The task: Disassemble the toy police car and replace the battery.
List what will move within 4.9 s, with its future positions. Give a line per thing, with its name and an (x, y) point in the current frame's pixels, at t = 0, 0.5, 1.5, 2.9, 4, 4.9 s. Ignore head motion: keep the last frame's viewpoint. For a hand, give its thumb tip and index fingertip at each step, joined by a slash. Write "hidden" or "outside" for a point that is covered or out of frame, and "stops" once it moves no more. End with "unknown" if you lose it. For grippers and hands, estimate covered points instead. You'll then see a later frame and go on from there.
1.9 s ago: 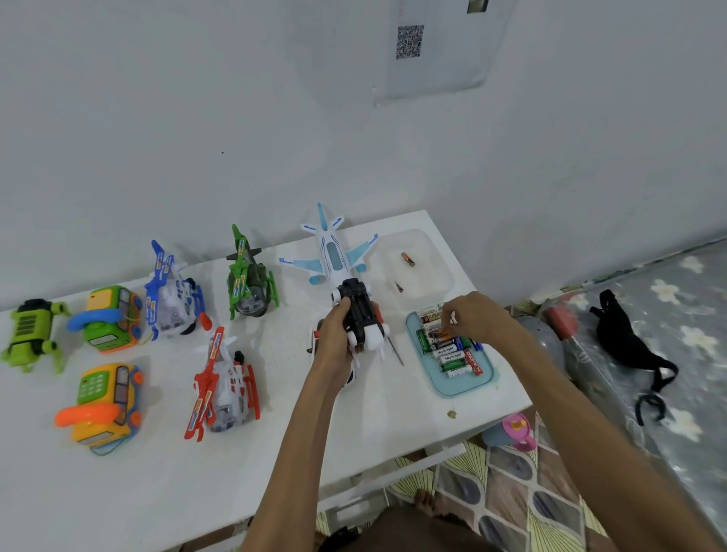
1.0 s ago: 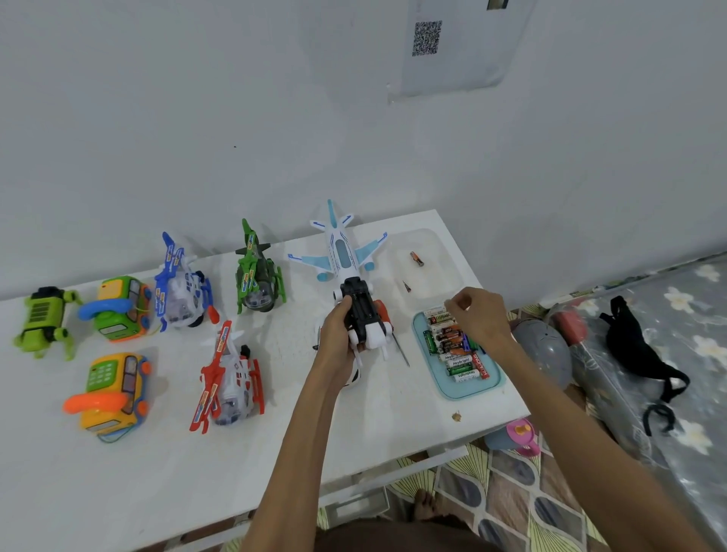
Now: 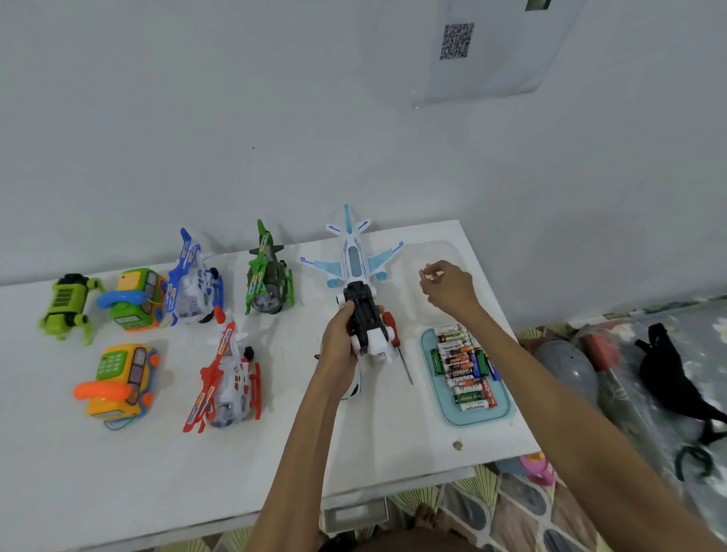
white and black robot dog toy: (366, 320) (367, 310) (352, 315) (357, 317) (350, 306) (359, 301)
orange and black battery: (429, 274) (400, 272) (359, 309) (354, 310) (349, 298) hidden
orange and black battery: (429, 273) (429, 273) (429, 273) (429, 273) (427, 266) (363, 286)
left hand: (353, 306)/(376, 308) (351, 293)/(374, 292) (334, 302)/(355, 302) (344, 304)/(365, 302) (334, 293)/(358, 293) (343, 288)/(367, 290)
right hand: (421, 277)/(426, 277) (412, 257)/(398, 278) (393, 298)/(365, 294) (360, 300)/(363, 300) (431, 270)/(431, 262) (371, 279)/(369, 277)

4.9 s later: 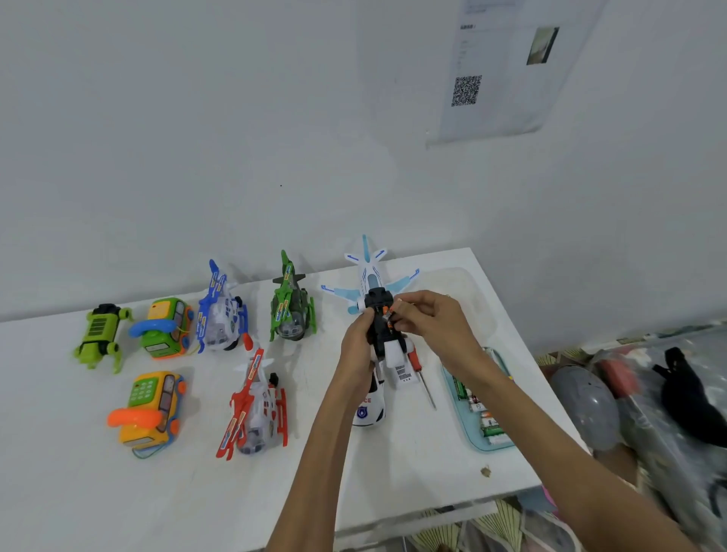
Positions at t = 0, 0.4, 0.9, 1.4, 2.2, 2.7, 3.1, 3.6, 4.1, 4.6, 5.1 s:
white and black robot dog toy: (384, 326) (376, 330) (386, 333) (360, 329) (371, 339) (381, 335) (387, 335) (395, 329) (383, 328) (92, 341) outside
orange and black battery: hidden hidden (385, 321) (363, 322) (370, 332) hidden hidden hidden hidden hidden hidden
orange and black battery: (389, 311) (381, 321) (390, 321) (367, 321) (377, 328) hidden hidden hidden hidden hidden hidden
white slotted battery cover: (404, 372) (404, 372) (404, 372) (404, 372) (398, 301) (378, 318) (383, 321) (393, 316) (382, 318) (126, 320) outside
left hand: (369, 313)/(391, 315) (366, 317)/(388, 318) (371, 316)/(397, 320) (356, 316)/(373, 319) (339, 302)/(385, 318) (379, 316)/(393, 316) (385, 318)/(396, 319) (389, 309)/(403, 311) (379, 313)/(385, 317) (153, 311)/(163, 292) outside
right hand: (397, 304)/(394, 302) (382, 326)/(383, 319) (380, 335)/(396, 323) (411, 342)/(401, 326) (390, 325)/(397, 291) (385, 325)/(387, 304) (391, 317)/(380, 328) (396, 307)/(385, 316) (387, 309)/(378, 314) (159, 302)/(179, 289) outside/(1, 364)

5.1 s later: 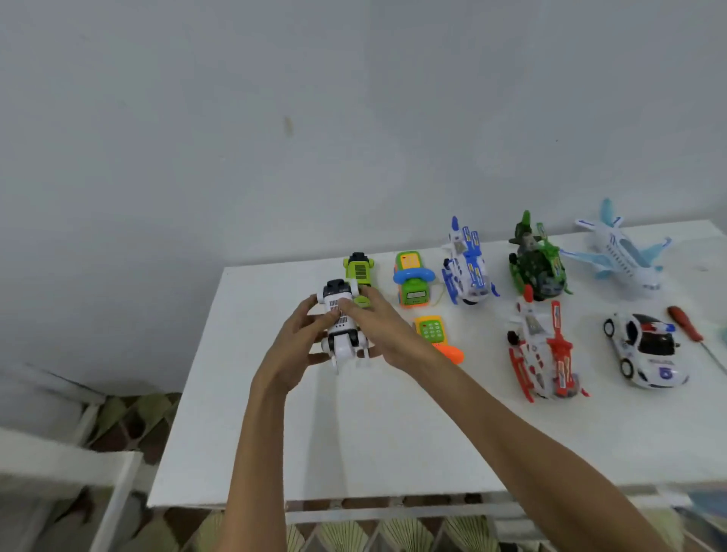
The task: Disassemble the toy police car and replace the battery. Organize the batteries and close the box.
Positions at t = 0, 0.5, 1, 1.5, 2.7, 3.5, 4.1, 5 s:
white and black robot dog toy: (342, 320) (361, 348) (358, 348) (361, 348) (333, 337) stops
white slotted battery cover: (338, 308) (351, 339) (346, 340) (350, 341) (469, 353) hidden hidden hidden
teal box lid: (721, 336) (721, 336) (721, 336) (721, 336) (721, 336) (721, 336) outside outside
left hand: (338, 312)/(330, 296) (356, 342)/(348, 324) (353, 343)/(352, 328) (356, 338)/(351, 325) (655, 333)/(660, 319) outside outside outside
right hand: (339, 300)/(344, 291) (364, 333)/(361, 323) (355, 335)/(354, 326) (360, 330)/(365, 323) (700, 342)/(680, 335) outside outside outside

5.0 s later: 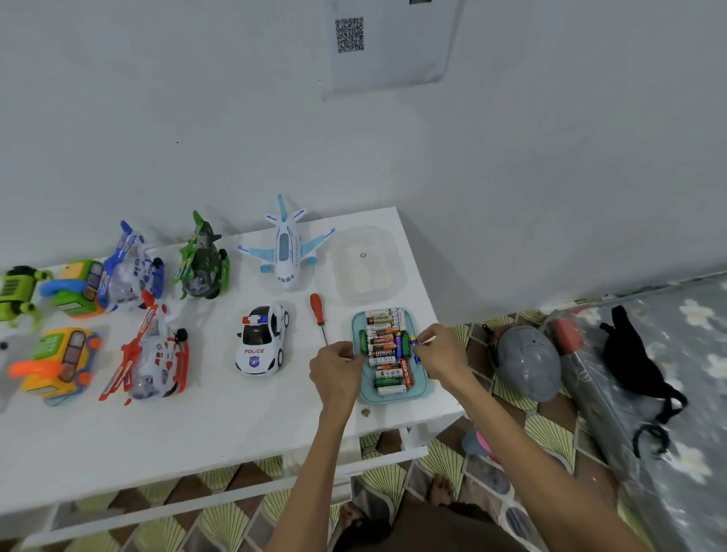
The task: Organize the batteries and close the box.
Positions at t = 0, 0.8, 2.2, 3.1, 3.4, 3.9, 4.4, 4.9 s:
teal box lid: (389, 355) (395, 311) (375, 258) (378, 261) (386, 259) (399, 253) (388, 248) (355, 229)
bunch of assorted batteries: (386, 351) (392, 307) (346, 243) (348, 261) stops
left hand: (355, 355)/(355, 347) (361, 306)/(357, 300) (345, 274)/(357, 280) (379, 357)/(376, 358) (363, 341)/(360, 334) (356, 262)/(353, 257) (351, 260)/(350, 255) (351, 221)/(367, 239)
right hand: (417, 346)/(420, 342) (423, 298)/(428, 295) (373, 222)/(380, 220) (390, 234)/(397, 223) (397, 228)/(404, 224) (403, 230)/(404, 214) (385, 230)/(386, 210) (345, 253)/(351, 234)

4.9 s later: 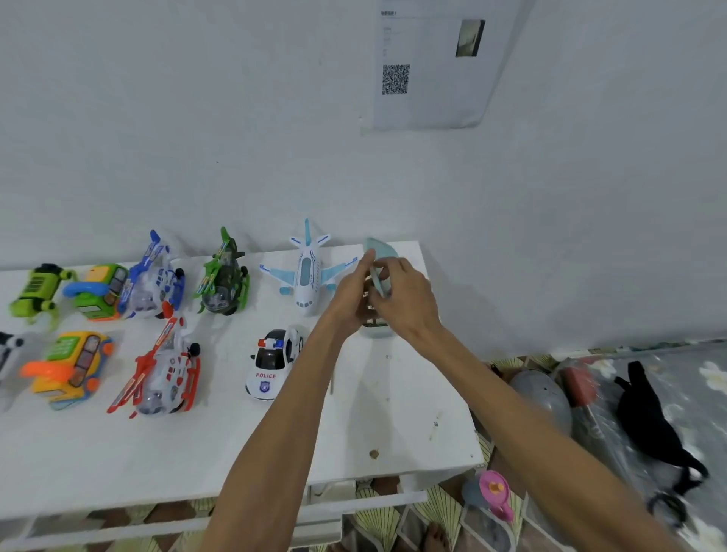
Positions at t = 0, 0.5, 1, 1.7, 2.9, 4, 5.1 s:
teal box lid: (379, 262) (320, 260) (292, 266) (355, 270) (381, 290) (382, 292) (383, 297)
red-handled screwdriver: (332, 379) (332, 379) (341, 311) hidden hidden hidden hidden
left hand: (379, 255)/(392, 274) (304, 246)/(313, 252) (276, 252)/(284, 262) (338, 258)/(339, 255) (355, 307)/(359, 301) (367, 324)/(354, 320) (352, 280)/(354, 289)
right hand: (370, 287)/(377, 267) (343, 334)/(354, 355) (345, 311)/(356, 322) (378, 266)/(380, 275) (406, 286)/(407, 285) (399, 316)/(409, 318) (403, 256)/(399, 270)

